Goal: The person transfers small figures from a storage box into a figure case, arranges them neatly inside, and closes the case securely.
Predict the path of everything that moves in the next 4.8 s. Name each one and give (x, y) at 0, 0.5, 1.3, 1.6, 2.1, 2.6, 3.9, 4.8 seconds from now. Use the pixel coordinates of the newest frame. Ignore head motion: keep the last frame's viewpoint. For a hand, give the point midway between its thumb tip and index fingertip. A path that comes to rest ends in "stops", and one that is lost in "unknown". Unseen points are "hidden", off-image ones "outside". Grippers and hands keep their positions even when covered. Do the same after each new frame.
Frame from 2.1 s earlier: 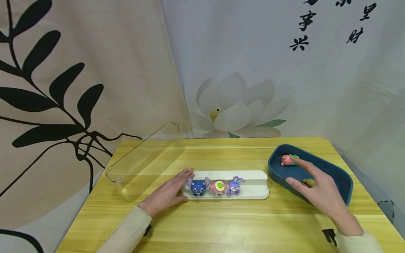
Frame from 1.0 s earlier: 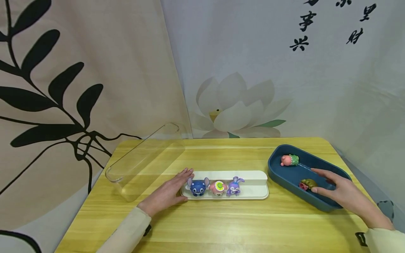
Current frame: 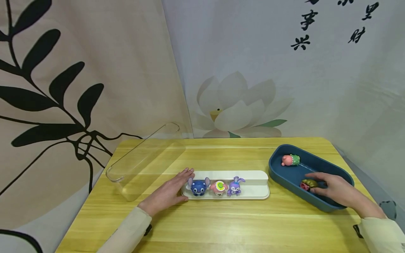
olive-brown and pink figure: (309, 184) (309, 184) (310, 182) (310, 180) (302, 177) (289, 178) (264, 184) (255, 187)
right hand: (303, 184) (303, 183) (304, 183) (304, 180) (295, 177) (283, 177) (257, 183) (248, 186)

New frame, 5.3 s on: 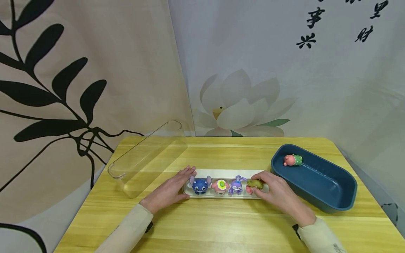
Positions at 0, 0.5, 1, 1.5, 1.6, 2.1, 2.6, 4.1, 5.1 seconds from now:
right hand: (247, 185) (245, 186) (243, 187) (242, 186) (241, 186) (258, 179) (280, 166) (289, 153) (283, 157)

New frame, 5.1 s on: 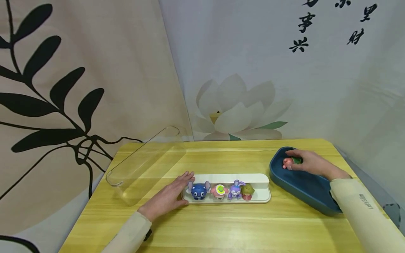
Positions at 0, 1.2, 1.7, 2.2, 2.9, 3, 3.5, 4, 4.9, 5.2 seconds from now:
pink and green bear figure: (292, 162) (294, 173) (293, 174) (293, 173) (293, 164) (292, 163) (290, 166) (287, 174) (273, 184) (271, 187)
right hand: (282, 159) (284, 168) (284, 170) (284, 173) (285, 162) (285, 162) (284, 164) (282, 170) (270, 181) (267, 183)

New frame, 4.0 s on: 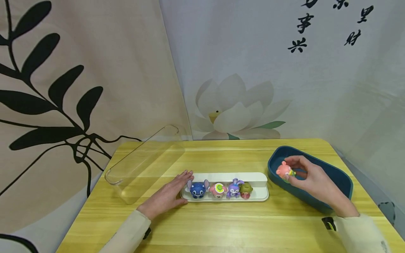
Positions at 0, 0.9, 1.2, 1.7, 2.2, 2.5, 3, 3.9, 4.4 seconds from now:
pink and green bear figure: (285, 172) (271, 183) (269, 185) (266, 186) (264, 186) (264, 187) (262, 188) (260, 188) (259, 189)
right hand: (281, 168) (268, 179) (266, 182) (262, 184) (261, 184) (260, 185) (259, 187) (255, 187) (259, 182)

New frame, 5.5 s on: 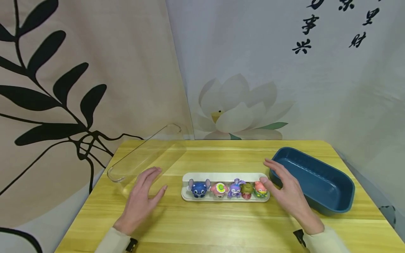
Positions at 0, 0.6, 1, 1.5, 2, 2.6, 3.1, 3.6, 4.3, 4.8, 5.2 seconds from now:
clear plastic case cover: (148, 162) (148, 162) (148, 162) (148, 161) (147, 152) (163, 156) (172, 161) (185, 160) (208, 163) (219, 165) (225, 169)
left hand: (160, 177) (117, 171) (116, 173) (122, 171) (116, 167) (124, 167) (130, 168) (140, 166) (161, 164) (173, 164) (180, 165)
right hand: (258, 170) (234, 166) (221, 168) (212, 166) (210, 161) (213, 145) (213, 147) (228, 149) (251, 155) (261, 158) (267, 164)

